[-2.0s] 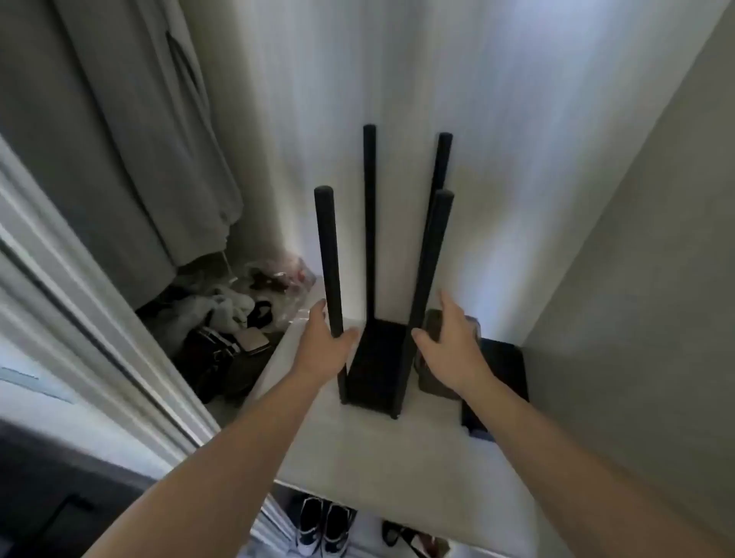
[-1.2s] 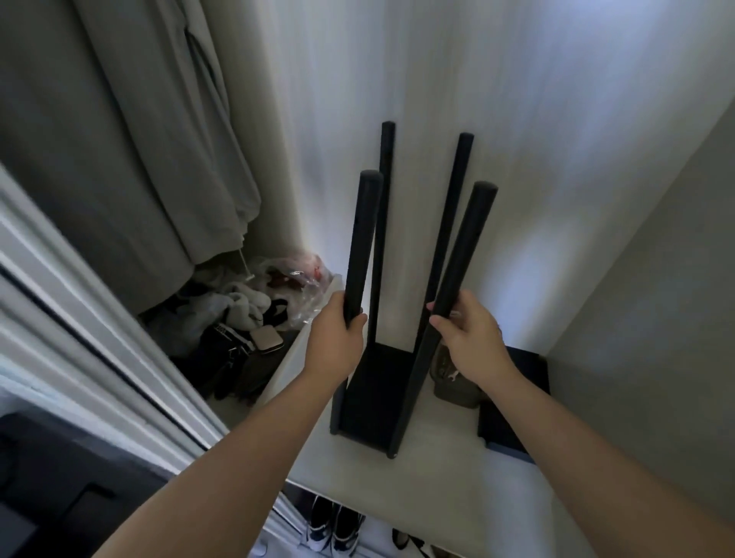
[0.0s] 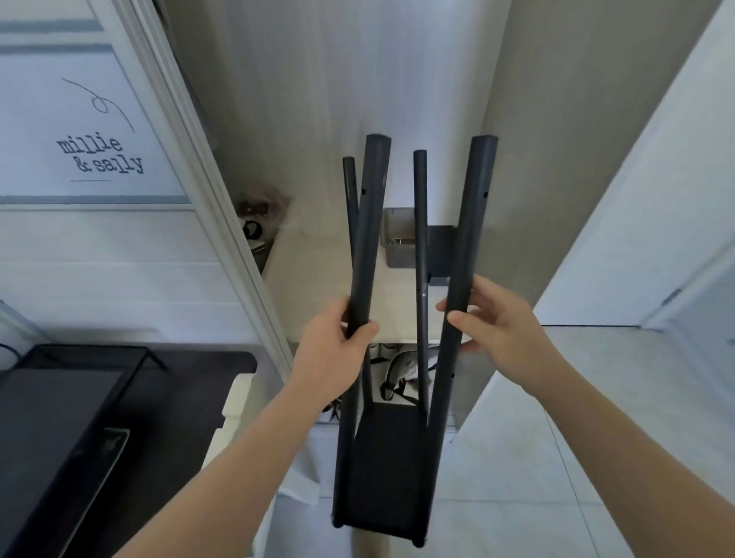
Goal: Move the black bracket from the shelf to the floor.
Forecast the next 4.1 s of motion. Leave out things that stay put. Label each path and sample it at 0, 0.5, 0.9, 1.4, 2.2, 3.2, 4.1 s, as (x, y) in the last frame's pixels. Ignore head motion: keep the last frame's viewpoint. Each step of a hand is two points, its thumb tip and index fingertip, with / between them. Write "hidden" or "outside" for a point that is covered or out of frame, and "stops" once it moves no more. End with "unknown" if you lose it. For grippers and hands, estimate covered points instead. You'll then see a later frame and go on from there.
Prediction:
black four-post bracket: (399, 362) outside outside outside outside outside outside
left hand: (375, 320)/(367, 314) (522, 531)/(515, 513) outside outside outside outside outside
right hand: (451, 314)/(444, 285) outside outside outside outside outside outside

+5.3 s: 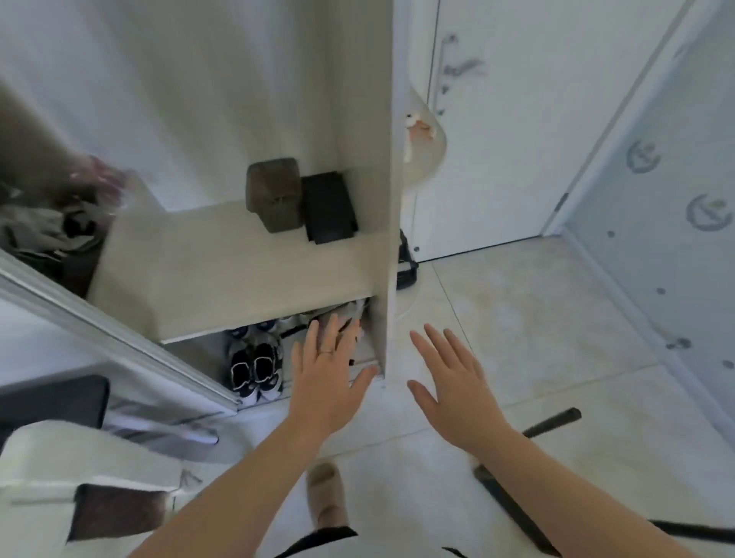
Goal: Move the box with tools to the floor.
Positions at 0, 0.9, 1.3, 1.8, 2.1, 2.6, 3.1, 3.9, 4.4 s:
translucent plastic box with tools: (276, 194) (276, 194) (281, 199) (272, 203) (266, 234) (282, 325) (376, 398) outside outside
left hand: (371, 362)/(353, 320) (244, 219)/(234, 228) (254, 205)/(255, 216) (238, 211)/(240, 211) (215, 235)/(216, 232) (211, 299)/(220, 296) (326, 355)/(329, 352) outside outside
right hand: (410, 376)/(416, 328) (271, 203)/(287, 195) (285, 198)/(304, 198) (287, 197)/(287, 198) (290, 201)/(302, 197) (309, 289)/(313, 290) (420, 432)/(415, 433) outside outside

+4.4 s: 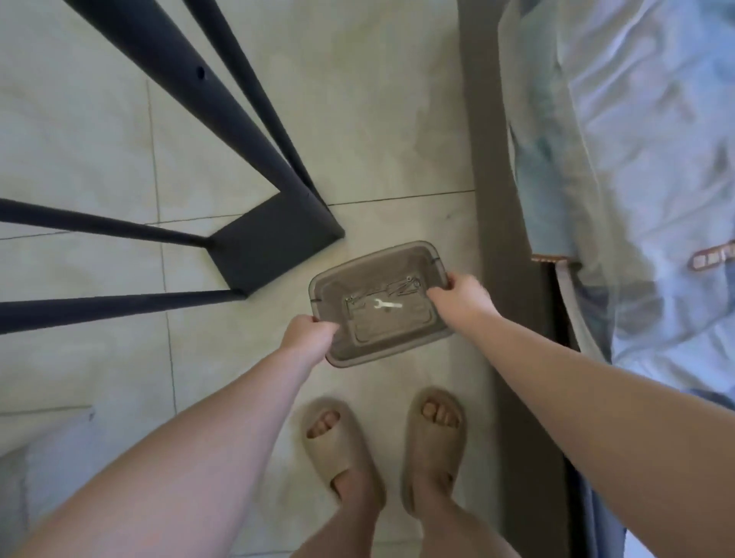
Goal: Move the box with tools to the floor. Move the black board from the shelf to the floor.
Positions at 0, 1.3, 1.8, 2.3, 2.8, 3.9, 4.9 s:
translucent plastic box with tools: (381, 303) (378, 282) stops

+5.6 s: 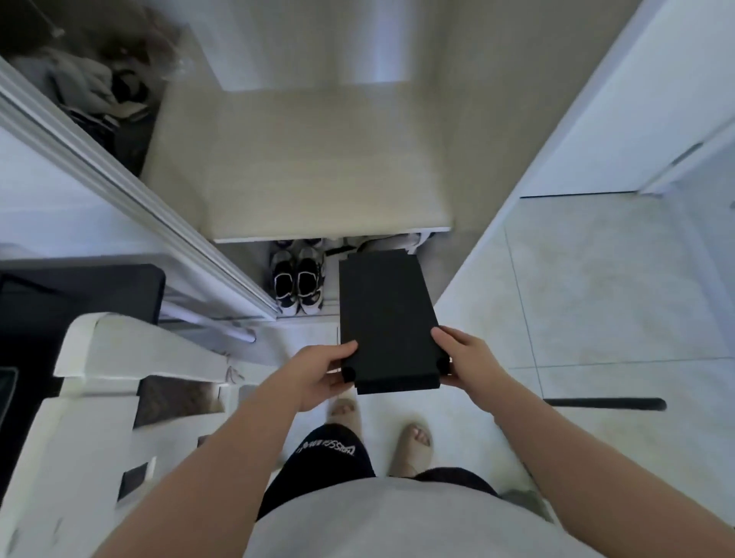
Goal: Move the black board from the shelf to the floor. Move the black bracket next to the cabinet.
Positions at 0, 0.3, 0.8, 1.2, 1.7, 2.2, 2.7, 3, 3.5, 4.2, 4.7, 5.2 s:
black four-post bracket: (586, 420) (586, 420) (586, 420) (586, 420) (586, 420) (586, 420) (586, 420) (586, 420) (607, 522) (524, 500) (386, 461) (383, 428)
black notched board: (389, 319) (415, 395) (424, 437) (439, 410) (457, 405) (461, 415) stops
black notched board: (396, 385) (410, 468) (417, 493) (435, 447) (451, 444) (460, 449) stops
left hand: (359, 349)/(362, 352) (381, 419)/(383, 423) (400, 450)/(398, 455) (424, 424)/(423, 426) (441, 430)/(439, 428) (461, 455)/(455, 443) (549, 503)/(533, 459) (592, 498)/(576, 450) (593, 468)/(600, 463) (495, 543)/(496, 540) (351, 512)/(345, 505) (338, 484)/(332, 472)
right hand: (433, 332)/(425, 330) (457, 420)/(450, 419) (454, 457)/(448, 459) (459, 428)/(455, 428) (473, 432)/(470, 427) (489, 463)/(503, 450) outside outside outside outside (445, 515)/(443, 512) (433, 481)/(432, 467)

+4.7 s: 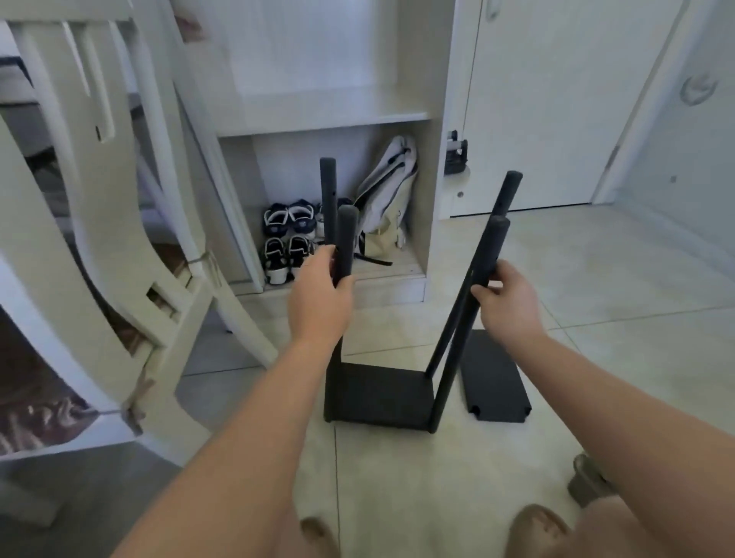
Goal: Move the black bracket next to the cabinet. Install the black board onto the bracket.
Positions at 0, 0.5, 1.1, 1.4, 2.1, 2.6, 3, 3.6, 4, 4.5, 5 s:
black notched board: (493, 376) (493, 376) (493, 376) (493, 376) (493, 376) (493, 376) (502, 377) (595, 391) (629, 316) (629, 192) (439, 172)
black notched board: (499, 421) (499, 421) (499, 421) (499, 421) (499, 421) (499, 421) (513, 422) (586, 404) (602, 376) stops
left hand: (353, 272)/(345, 253) (335, 282)/(327, 262) (334, 291)/(322, 269) (327, 292)/(314, 272) (488, 386)/(470, 377) (495, 392)/(466, 381) (503, 397)/(484, 392) (574, 409)/(571, 396) (593, 339)/(591, 320) (558, 236)/(581, 193) (314, 191)/(363, 133)
right hand: (482, 287)/(476, 274) (457, 281)/(451, 256) (456, 293)/(454, 275) (442, 303)/(444, 277) (521, 356)/(527, 332) (522, 373)/(529, 359) (528, 392)/(533, 395) (617, 410)/(617, 417) (664, 338)/(660, 335) (686, 216)/(668, 225) (508, 178)/(495, 193)

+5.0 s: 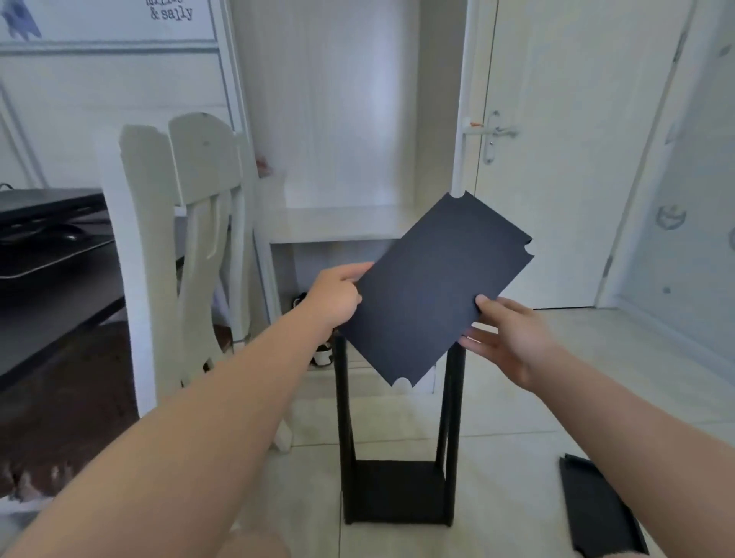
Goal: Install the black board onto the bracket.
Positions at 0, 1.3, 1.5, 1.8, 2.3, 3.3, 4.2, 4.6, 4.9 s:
black notched board: (434, 289) (410, 293) (410, 298) (413, 301) (397, 304) (385, 303) (391, 322) (401, 333) (403, 336)
left hand: (348, 299)/(382, 265) (384, 307)/(384, 317) (384, 308)/(384, 321) (385, 309)/(384, 326) (372, 313)/(370, 328) (366, 316)/(361, 328) (373, 327)/(365, 337) (379, 340)/(372, 352) (381, 344)/(374, 355)
right hand: (476, 299)/(470, 307) (428, 306)/(424, 312) (427, 307)/(424, 316) (427, 307)/(425, 317) (413, 310)/(412, 319) (442, 334)/(448, 328) (480, 344)/(485, 342) (486, 345)/(490, 343) (487, 343)/(491, 340)

